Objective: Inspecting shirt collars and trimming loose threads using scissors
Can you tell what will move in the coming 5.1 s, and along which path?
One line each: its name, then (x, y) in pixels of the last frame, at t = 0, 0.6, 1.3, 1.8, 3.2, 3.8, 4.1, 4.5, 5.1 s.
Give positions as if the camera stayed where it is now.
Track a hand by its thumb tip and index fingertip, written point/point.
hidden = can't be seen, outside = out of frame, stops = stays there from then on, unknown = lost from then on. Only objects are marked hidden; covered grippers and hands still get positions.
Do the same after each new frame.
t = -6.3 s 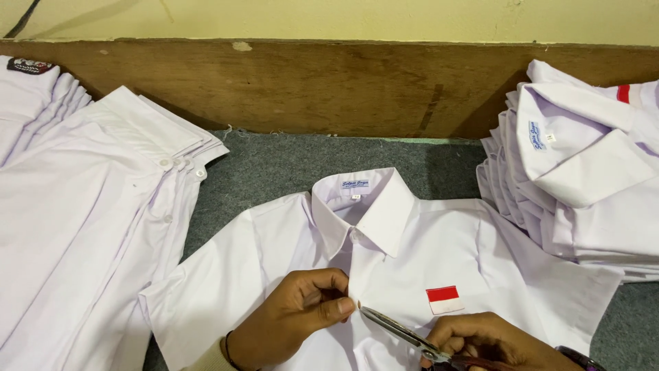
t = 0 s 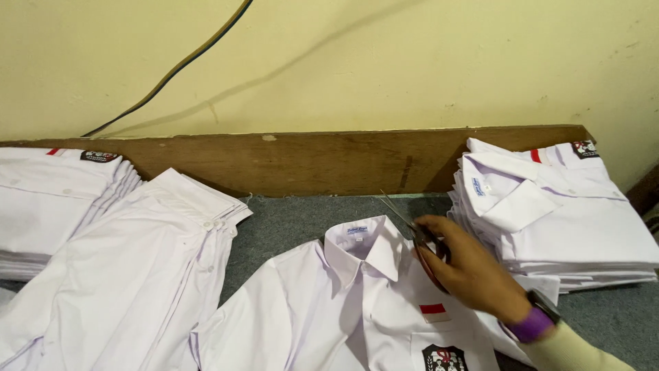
scissors with dark red handles: (417, 232) (396, 214) (399, 206) stops
left hand: outside (314, 219)/(314, 212) (349, 233)/(348, 232) (342, 230)/(350, 222) (362, 247)/(366, 223) (362, 242)/(371, 227) (361, 237)/(374, 214) (362, 231)/(370, 220) (357, 231)/(371, 221)
right hand: (421, 251)/(415, 223) (396, 208)/(393, 203) (377, 228)/(379, 227) (383, 223)/(381, 222) (381, 231)/(378, 240) (374, 239)/(380, 238) (373, 239)/(377, 234) (372, 232)/(369, 225) (375, 235)/(374, 235)

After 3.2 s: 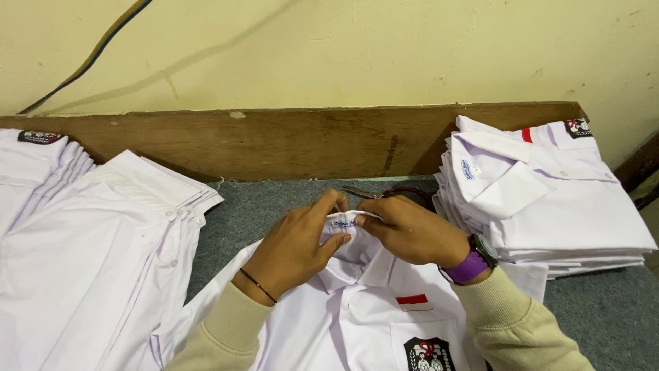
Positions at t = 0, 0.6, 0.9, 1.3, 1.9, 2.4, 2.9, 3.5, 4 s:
left hand: (343, 240)/(346, 212) (343, 234)/(353, 217) (342, 228)/(356, 203) (342, 221)/(351, 209) (337, 222)/(353, 210) (336, 232)/(352, 210) (338, 231)/(352, 208) (343, 231)/(351, 213) (337, 229)/(343, 226)
right hand: (364, 220)/(360, 230) (356, 230)/(362, 228) (355, 229)/(359, 223) (354, 222)/(351, 214) (357, 225)/(356, 225) (361, 233)/(352, 224) (357, 230)/(356, 231) (360, 230)/(355, 227) (362, 226)/(365, 232)

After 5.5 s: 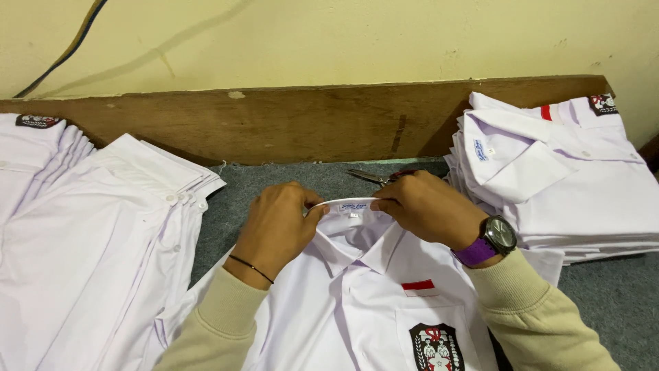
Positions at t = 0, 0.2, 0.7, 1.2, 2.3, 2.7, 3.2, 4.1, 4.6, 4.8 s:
left hand: (319, 207)/(323, 205) (316, 203)/(322, 201) (316, 200)/(319, 196) (311, 221)/(320, 211) (316, 213)/(322, 187) (319, 211)/(323, 187) (315, 205)/(325, 189) (325, 206)/(330, 192) (332, 213)/(338, 202) (330, 210)/(336, 203)
right hand: (374, 203)/(388, 214) (374, 196)/(386, 208) (384, 188)/(376, 188) (386, 213)/(376, 215) (398, 201)/(381, 188) (387, 203)/(379, 203) (386, 193)/(390, 206) (361, 201)/(350, 184) (337, 205)/(336, 200) (336, 206)/(335, 198)

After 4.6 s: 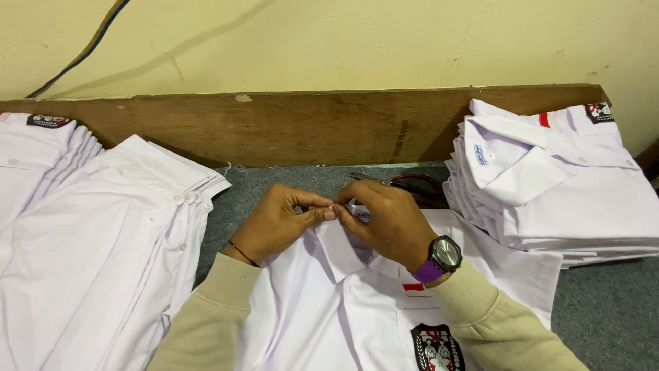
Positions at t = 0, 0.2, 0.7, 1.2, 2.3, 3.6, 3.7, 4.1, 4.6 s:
left hand: (335, 214)/(342, 203) (334, 211)/(340, 205) (328, 207)/(335, 201) (306, 183)/(312, 180) (323, 205)/(322, 188) (322, 210)/(321, 188) (327, 213)/(326, 189) (337, 215)/(338, 193) (339, 213)/(340, 192)
right hand: (340, 207)/(339, 202) (340, 208)/(339, 200) (355, 204)/(348, 197) (380, 196)/(362, 194) (384, 181)/(375, 190) (373, 184)/(369, 175) (350, 198)/(345, 190) (340, 201)/(328, 204) (336, 210)/(327, 219)

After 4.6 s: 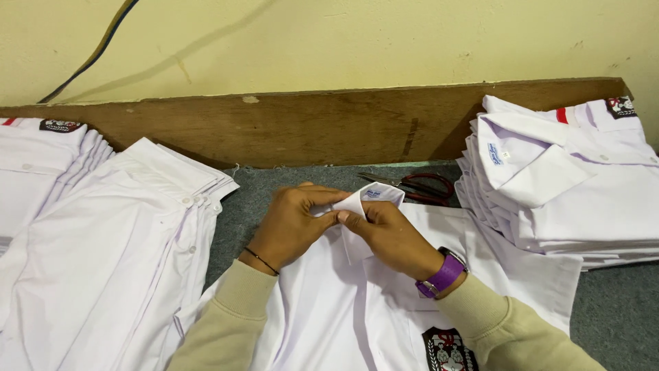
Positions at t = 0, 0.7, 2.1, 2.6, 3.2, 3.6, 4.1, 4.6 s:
left hand: (349, 213)/(351, 192) (347, 208)/(350, 189) (324, 192)/(327, 188) (325, 190)/(328, 188) (335, 197)/(334, 194) (332, 195)/(332, 198) (317, 193)/(332, 202) (324, 199)/(339, 191)
right hand: (346, 210)/(337, 219) (347, 198)/(338, 198) (401, 195)/(382, 184) (397, 183)/(388, 176) (397, 182)/(388, 181) (398, 180)/(391, 183) (404, 184)/(386, 186) (407, 201)/(380, 186)

